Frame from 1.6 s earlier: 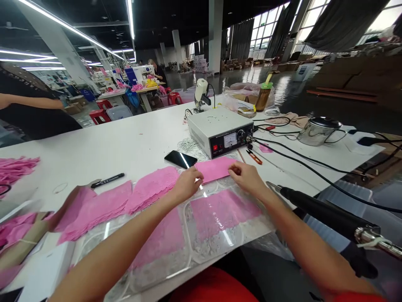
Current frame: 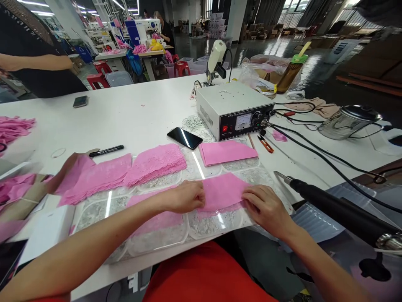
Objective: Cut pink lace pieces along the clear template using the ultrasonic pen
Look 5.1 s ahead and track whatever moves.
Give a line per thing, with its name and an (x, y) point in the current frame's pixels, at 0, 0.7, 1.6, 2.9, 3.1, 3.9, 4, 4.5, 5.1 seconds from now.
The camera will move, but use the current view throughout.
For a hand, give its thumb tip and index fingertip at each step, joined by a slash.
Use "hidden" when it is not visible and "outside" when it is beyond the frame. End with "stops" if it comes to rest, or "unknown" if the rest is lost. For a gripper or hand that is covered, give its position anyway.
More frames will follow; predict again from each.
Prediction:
pink fabric piece: (223, 191) (229, 189) (235, 185) (231, 181) (232, 180) (231, 179) (231, 181) (208, 206) (208, 206)
pink fabric piece: hidden hidden hidden hidden hidden hidden (235, 184) (212, 191) (147, 211)
left hand: (199, 204)/(199, 210) (200, 203)/(199, 211) (232, 206)/(232, 207) (232, 206)/(232, 206) (234, 204)/(232, 206) (236, 203)/(236, 205) (237, 203)/(239, 197) (209, 176)/(211, 179) (115, 221)/(123, 210)
right hand: (247, 199)/(240, 199) (262, 198)/(256, 201) (265, 189)/(264, 194) (262, 185)/(262, 190) (262, 186)/(261, 190) (265, 190)/(266, 197) (261, 189)/(263, 196) (218, 192)/(221, 188) (178, 209)/(171, 218)

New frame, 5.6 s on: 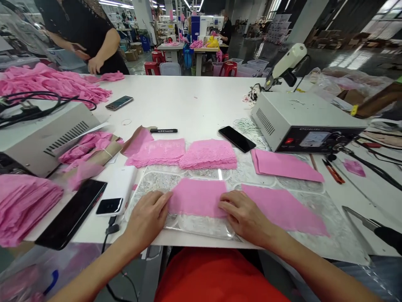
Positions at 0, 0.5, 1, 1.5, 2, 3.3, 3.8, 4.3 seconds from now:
pink fabric piece: (281, 209) (277, 202) (293, 205) (289, 205) (283, 201) (287, 199) (280, 202) (280, 202)
pink fabric piece: (197, 198) (194, 187) stops
left hand: (165, 203)/(172, 195) (240, 214)/(253, 214) (253, 209)/(253, 213) (252, 211)/(252, 216) (249, 207)/(250, 212) (299, 223)/(332, 231) (303, 224)/(335, 232) (304, 226)/(329, 231)
right hand: (232, 207)/(220, 209) (334, 220)/(325, 217) (325, 219)/(326, 225) (325, 221)/(326, 228) (327, 221)/(328, 228) (347, 233)/(333, 216) (363, 243)/(351, 232) unknown

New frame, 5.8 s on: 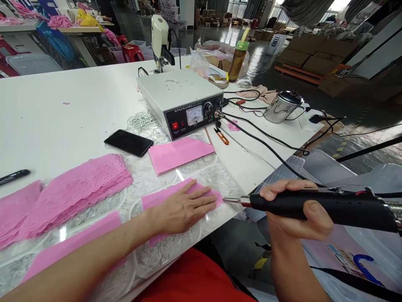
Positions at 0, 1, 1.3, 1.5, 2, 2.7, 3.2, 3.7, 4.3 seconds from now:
black ultrasonic pen: (320, 206) (315, 182) (266, 208) (227, 242) (170, 292) outside outside hidden outside
left hand: (202, 215)/(219, 206) (209, 224)/(219, 209) (161, 230)/(174, 223) (148, 242)/(159, 230) (154, 242)/(163, 229) (155, 243)/(164, 229) (94, 276)/(115, 256) (94, 294)/(113, 262) (98, 300)/(110, 262)
right hand: (305, 203)/(290, 189) (358, 165)/(338, 158) (280, 185)/(277, 182) (241, 221)/(228, 208) (190, 255)/(183, 234) (181, 253)/(177, 247) (170, 270)/(163, 251) (142, 283)/(136, 261) (134, 281)/(133, 257)

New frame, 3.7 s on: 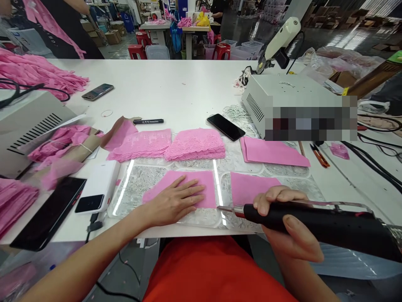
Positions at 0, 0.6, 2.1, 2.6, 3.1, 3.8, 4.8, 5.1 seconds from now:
black ultrasonic pen: (317, 226) (313, 220) (184, 201) (162, 209) (162, 208) (158, 211) (156, 213) (154, 214)
left hand: (195, 208)/(206, 197) (196, 213)/(206, 196) (133, 210)/(155, 201) (129, 212)/(151, 206) (129, 212)/(149, 207) (128, 213)/(148, 209) (130, 212)/(147, 211) (130, 212)/(146, 214)
right hand: (287, 217)/(280, 201) (284, 212)/(278, 197) (169, 198)/(170, 186) (149, 204)/(148, 194) (149, 205)/(149, 195) (148, 210)/(148, 198) (146, 212)/(145, 200) (144, 213)/(142, 201)

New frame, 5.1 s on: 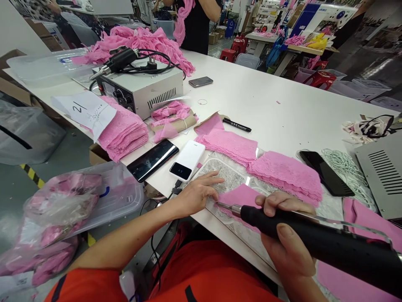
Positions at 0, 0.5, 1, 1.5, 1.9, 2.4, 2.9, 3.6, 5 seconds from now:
black ultrasonic pen: (314, 237) (315, 239) (356, 247) (363, 254) (357, 252) (323, 242) (316, 240) outside outside
left hand: (203, 192)/(217, 203) (203, 193)/(215, 205) (212, 196)/(222, 198) (216, 199)/(217, 202) (213, 198)/(221, 200) (201, 196)/(221, 202) (203, 195)/(219, 203) (239, 209)/(252, 212) (232, 205)/(245, 203)
right hand: (280, 221)/(283, 209) (283, 223)/(285, 211) (319, 229)/(322, 215) (354, 245)/(362, 234) (348, 243)/(353, 229) (284, 223)/(289, 212) (276, 222)/(282, 214) outside outside

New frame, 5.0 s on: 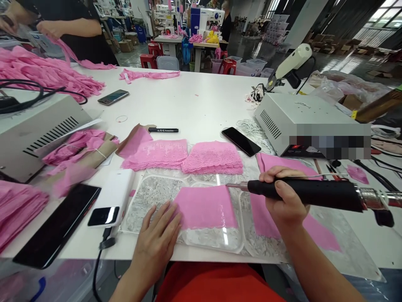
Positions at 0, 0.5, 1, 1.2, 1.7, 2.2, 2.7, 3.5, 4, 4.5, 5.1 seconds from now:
black ultrasonic pen: (312, 192) (282, 188) (284, 189) (282, 188) (259, 184) (255, 184) (229, 180) (222, 188) (213, 200) (209, 205) (194, 217)
left hand: (175, 224)/(184, 214) (171, 229)/(180, 220) (171, 230)/(179, 221) (170, 230)/(179, 221) (168, 233)/(177, 225) (169, 234)/(177, 226) (162, 241)/(170, 232) (160, 247)/(167, 237) (159, 251)/(167, 239) stops
right hand: (277, 182)/(280, 178) (250, 181)/(253, 175) (253, 181)/(255, 176) (251, 181)/(253, 177) (230, 179)/(233, 174) (227, 179)/(229, 175) (204, 176)/(208, 171) (200, 186)/(201, 180) (191, 196)/(195, 190) (188, 203)/(190, 195) (174, 213)/(175, 206)

